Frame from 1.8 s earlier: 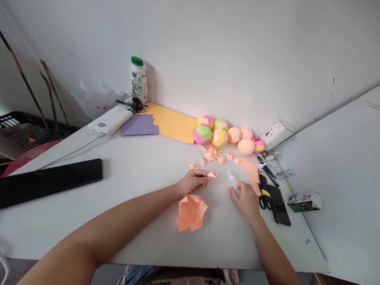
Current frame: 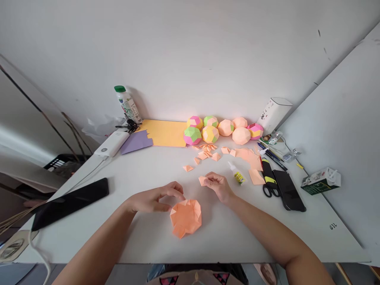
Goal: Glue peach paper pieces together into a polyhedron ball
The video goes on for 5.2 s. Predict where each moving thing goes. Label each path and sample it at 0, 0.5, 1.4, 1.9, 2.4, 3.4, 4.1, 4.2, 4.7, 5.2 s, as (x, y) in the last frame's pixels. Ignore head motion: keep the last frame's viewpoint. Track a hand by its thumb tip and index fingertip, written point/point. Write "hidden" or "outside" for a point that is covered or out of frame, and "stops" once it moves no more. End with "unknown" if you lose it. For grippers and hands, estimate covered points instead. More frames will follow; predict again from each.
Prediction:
partly assembled peach paper ball: (186, 218) (191, 206) (201, 203) (201, 203) (201, 204) (202, 206) stops
folded peach paper piece: (203, 181) (204, 180) (202, 186) (201, 188) (199, 189) (199, 192) stops
left hand: (171, 209)/(185, 203) (179, 205)/(180, 207) (196, 190)/(196, 201) (196, 191)/(196, 200) (196, 190)/(195, 200) (198, 191)/(196, 203) (199, 192)/(193, 205) stops
right hand: (205, 180)/(204, 184) (206, 180)/(206, 184) (204, 185)/(205, 188) (204, 185)/(206, 190) (202, 188)/(207, 192) (200, 191)/(204, 195) stops

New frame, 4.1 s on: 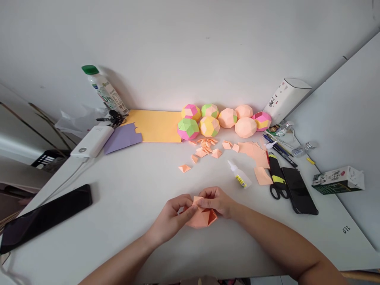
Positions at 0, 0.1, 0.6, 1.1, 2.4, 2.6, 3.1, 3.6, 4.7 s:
partly assembled peach paper ball: (202, 216) (202, 216) (202, 217) (202, 217) (198, 219) (198, 218) (189, 211) (187, 209) (186, 211)
left hand: (198, 203)/(192, 218) (198, 204)/(191, 218) (198, 204)/(191, 219) (198, 204)/(192, 219) (197, 211)/(191, 217) (195, 212)/(186, 218) (186, 208)/(177, 212) (184, 202)/(178, 208) (186, 204)/(177, 211)
right hand: (199, 202)/(202, 205) (199, 202)/(202, 205) (199, 201)/(204, 204) (199, 203)/(203, 206) (200, 214)/(202, 213) (203, 207)/(200, 211) (182, 167)/(180, 168) (190, 170)/(187, 174) (189, 168)/(192, 175)

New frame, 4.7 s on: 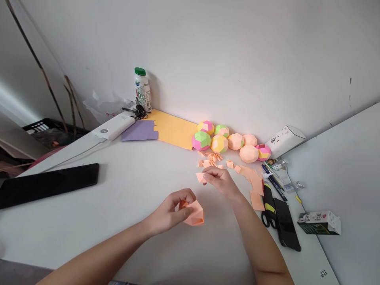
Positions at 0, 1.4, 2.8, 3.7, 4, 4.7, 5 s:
partly assembled peach paper ball: (194, 213) (193, 210) (192, 212) (193, 209) (192, 204) (191, 176) (186, 176)
folded peach paper piece: (201, 178) (199, 194) (198, 198) (198, 198) (198, 193) (199, 180) hidden
left hand: (195, 206)/(185, 211) (192, 203)/(184, 208) (194, 203)/(186, 208) (194, 204)/(188, 209) (193, 197)/(192, 195) (189, 186)/(192, 188) (187, 184)/(185, 190)
right hand: (204, 175)/(203, 182) (200, 190)/(203, 195) (198, 194)/(202, 199) (196, 201)/(200, 203) (196, 195)/(202, 199) (198, 176)/(199, 182) (192, 181)/(193, 185)

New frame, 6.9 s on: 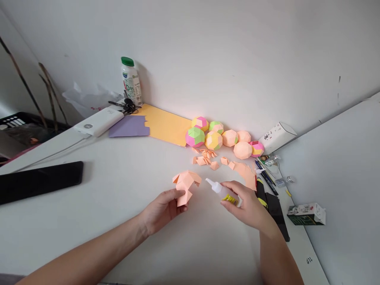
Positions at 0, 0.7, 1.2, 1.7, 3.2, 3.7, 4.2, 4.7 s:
small glue bottle with yellow label: (225, 193) (204, 205) (207, 203) (204, 203) (208, 201) (207, 203) (209, 199) (206, 202)
left hand: (186, 190)/(187, 194) (184, 190)/(178, 202) (184, 189)/(182, 197) (184, 188)/(178, 199) (185, 189)/(180, 199) (184, 188)/(184, 195) stops
right hand: (225, 200)/(221, 186) (213, 210)/(206, 199) (211, 209)/(210, 199) (210, 209)/(207, 201) (207, 209)/(209, 197) (211, 210)/(209, 199) (212, 204)/(209, 195) (210, 210)/(206, 201)

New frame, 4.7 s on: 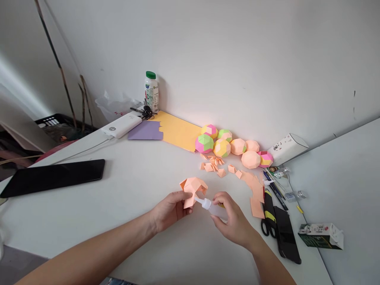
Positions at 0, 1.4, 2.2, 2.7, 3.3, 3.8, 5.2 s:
partly assembled peach paper ball: (193, 190) (190, 190) (186, 186) (189, 186) (190, 188) (189, 187) (191, 191)
small glue bottle with yellow label: (214, 208) hidden (246, 182) stops
folded peach paper piece: (221, 173) (221, 173) (221, 176) (215, 187) (203, 200) (201, 197) (200, 201)
left hand: (193, 194)/(193, 200) (191, 193)/(193, 195) (189, 188)/(190, 189) (190, 188)/(193, 192) (192, 191)/(198, 191) (191, 190)/(196, 189) (196, 195)/(199, 199)

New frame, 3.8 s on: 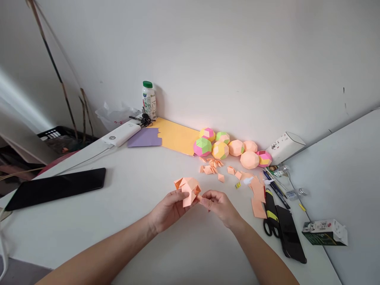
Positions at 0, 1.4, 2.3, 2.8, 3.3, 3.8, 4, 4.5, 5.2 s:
partly assembled peach paper ball: (188, 190) (190, 194) (190, 194) (189, 194) (189, 195) stops
folded peach paper piece: (200, 199) (199, 203) (198, 203) (198, 202) (198, 203) (198, 203) (198, 204) (198, 204) (200, 207)
left hand: (189, 192)/(195, 191) (195, 197)/(198, 201) (193, 197)/(196, 201) (194, 198)/(198, 200) (195, 200)/(198, 202) (195, 199)/(198, 203) (195, 199)/(198, 203) (196, 199)/(198, 204) (198, 201)/(200, 208)
right hand: (202, 199)/(200, 201) (201, 200)/(203, 206) (200, 199)/(203, 207) (200, 199)/(202, 207) (200, 200)/(202, 207) (199, 201)/(202, 208) (199, 200)/(202, 208) (199, 201)/(202, 208) (199, 201)/(201, 211)

